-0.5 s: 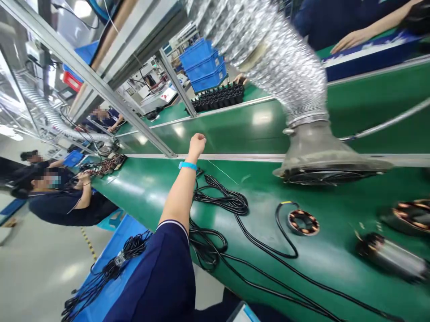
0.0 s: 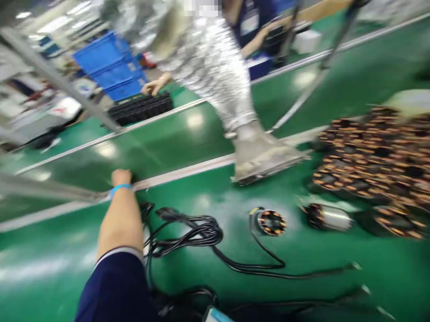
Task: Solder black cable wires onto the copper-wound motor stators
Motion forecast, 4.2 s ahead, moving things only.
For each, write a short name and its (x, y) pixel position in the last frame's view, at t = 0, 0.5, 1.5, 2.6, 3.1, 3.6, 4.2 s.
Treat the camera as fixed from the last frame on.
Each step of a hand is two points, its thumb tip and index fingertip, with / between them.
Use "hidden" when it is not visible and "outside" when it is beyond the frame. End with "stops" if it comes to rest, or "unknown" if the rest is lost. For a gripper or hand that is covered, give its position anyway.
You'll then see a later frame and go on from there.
soldering iron: hidden hidden outside outside outside outside (402, 311)
copper-wound stator: (328, 216) (328, 216) (345, 209) (398, 230) outside outside (364, 245)
copper-wound stator: (393, 221) (393, 221) outside hidden hidden hidden (400, 226)
left hand: (147, 164)/(141, 160) (226, 196)/(222, 198) (370, 233)/(377, 238) (395, 247)/(398, 233) unknown

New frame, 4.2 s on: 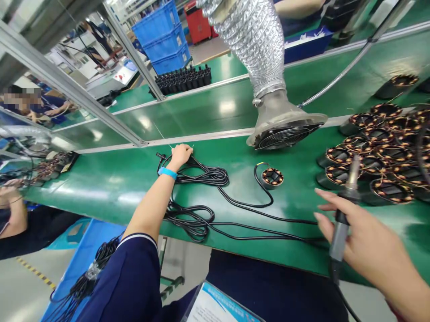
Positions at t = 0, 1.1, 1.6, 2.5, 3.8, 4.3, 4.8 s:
soldering iron: (344, 217) (328, 187) (319, 195) (312, 197) (363, 207) (345, 206) (333, 205)
copper-wound stator: (336, 178) (311, 175) (300, 190) (296, 194) (307, 186) stops
coiled black cable bundle: (205, 176) (189, 170) stops
thin solder wire: (181, 147) (141, 150) (214, 156) (215, 151) (217, 156) (221, 157) (223, 158)
left hand: (191, 147)/(192, 152) (181, 166)/(179, 168) (275, 186)/(273, 185) (293, 186)/(282, 195) (286, 202)/(278, 202) (293, 204)/(283, 201) (296, 197)/(290, 197)
right hand: (318, 211)/(314, 193) (326, 184)/(309, 175) (297, 195)/(298, 179) (296, 203)/(289, 186) (327, 198)/(336, 178) (309, 196)/(317, 178) (300, 200)/(310, 181)

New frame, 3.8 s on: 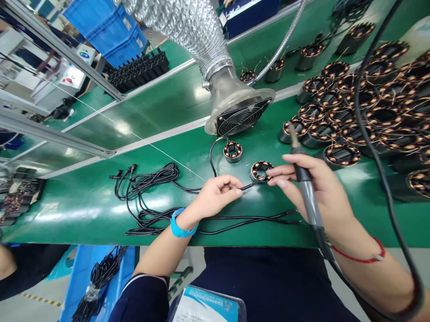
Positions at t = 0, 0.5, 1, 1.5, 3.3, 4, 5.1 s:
soldering iron: (306, 186) (289, 188) (279, 189) (301, 187) hidden (270, 175) (309, 215)
thin solder wire: (171, 158) (175, 159) (177, 159) (180, 151) (185, 154) (184, 154) (191, 156)
left hand: (245, 191)/(241, 191) (248, 193)/(243, 190) (252, 186)/(246, 187) (242, 170)/(241, 174) (240, 168)/(239, 172) (241, 171)/(240, 174) (243, 177)/(243, 183)
right hand: (277, 181)/(281, 160) (260, 183)/(264, 163) (254, 188)/(257, 168) (271, 175)/(273, 151) unknown

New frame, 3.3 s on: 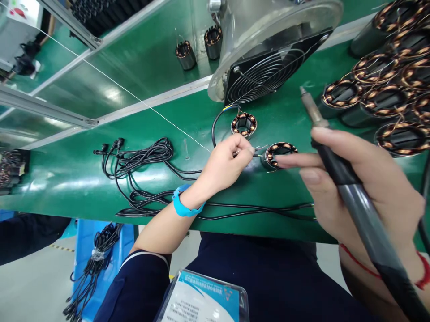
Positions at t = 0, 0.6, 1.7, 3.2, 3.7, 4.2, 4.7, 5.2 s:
soldering iron: hidden (300, 165) (349, 224) (298, 185) (306, 185) (346, 246) (342, 244) (337, 232)
copper-wound stator: hidden (274, 159) (283, 157) (276, 156) (276, 156) (282, 158) stops
thin solder wire: (178, 128) (176, 127) (184, 131) (183, 133) (182, 124) (184, 136) (187, 139) (188, 140)
left hand: (251, 150)/(250, 155) (253, 154)/(251, 159) (253, 163)/(253, 170) (258, 162)/(261, 170) (254, 165)/(259, 173) (253, 173)/(257, 178) stops

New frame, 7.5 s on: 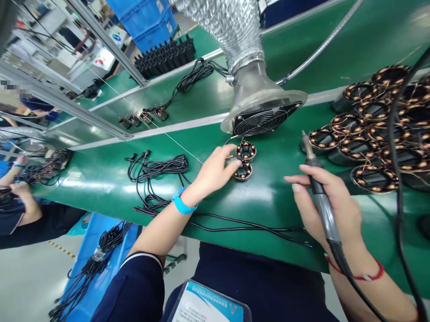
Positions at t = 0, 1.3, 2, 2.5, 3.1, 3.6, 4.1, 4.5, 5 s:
soldering iron: (320, 199) hidden hidden (296, 177) (300, 199) (308, 197) (315, 195) (270, 200) (272, 197)
copper-wound stator: (243, 170) (158, 120) stops
copper-wound stator: (370, 180) (370, 180) (370, 180) (370, 180) (370, 180) (370, 180) (299, 182) (250, 193) (256, 194)
coiled black cable bundle: (163, 167) (163, 167) (132, 65) (130, 108) stops
coiled black cable bundle: (153, 205) (153, 205) (153, 205) (153, 205) (153, 205) (165, 214) (165, 189) (162, 186) (162, 186)
thin solder wire: (183, 148) hidden hidden (126, 125) (187, 143) (96, 197) (120, 168) (152, 159) (174, 152)
left hand: (238, 162)/(238, 150) (181, 113)/(175, 115) (128, 90)/(126, 75) (177, 152)/(180, 158) (267, 192)/(260, 202) (157, 227)/(166, 205) (157, 195)/(164, 183) (221, 193)/(225, 187) (250, 179)/(246, 188)

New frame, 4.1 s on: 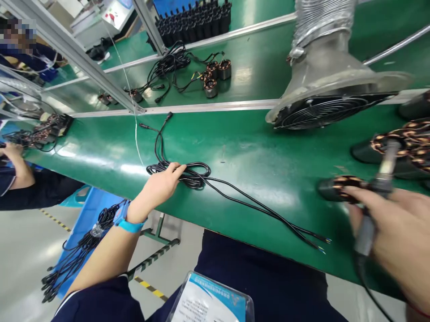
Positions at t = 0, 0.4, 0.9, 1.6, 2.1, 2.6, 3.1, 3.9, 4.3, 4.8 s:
soldering iron: (374, 206) (325, 204) (322, 201) (325, 201) (326, 200) (325, 200) (336, 199) (425, 237) outside (402, 226)
copper-wound stator: (341, 189) (290, 192) (296, 195) (300, 194) (300, 194) (300, 195) (310, 193) (331, 194) stops
thin solder wire: (137, 143) (187, 136) (221, 131) (219, 139) (215, 140) (218, 139) (228, 140) stops
left hand: (173, 179)/(181, 167) (258, 188)/(258, 182) (304, 178)/(289, 187) (293, 200)/(283, 199) (287, 192)/(282, 194) (297, 188)/(290, 194) (283, 211)/(284, 210) (292, 209)/(280, 210) (293, 214)/(278, 225) (310, 183)/(299, 202)
right hand: (345, 204)/(339, 193) (294, 206)/(298, 179) (293, 202)/(297, 182) (296, 202)/(302, 179) (296, 201)/(299, 178) (295, 202)/(301, 178) (306, 203)/(313, 175) (350, 213)/(388, 190) (353, 222)/(397, 197) (333, 210)/(367, 186)

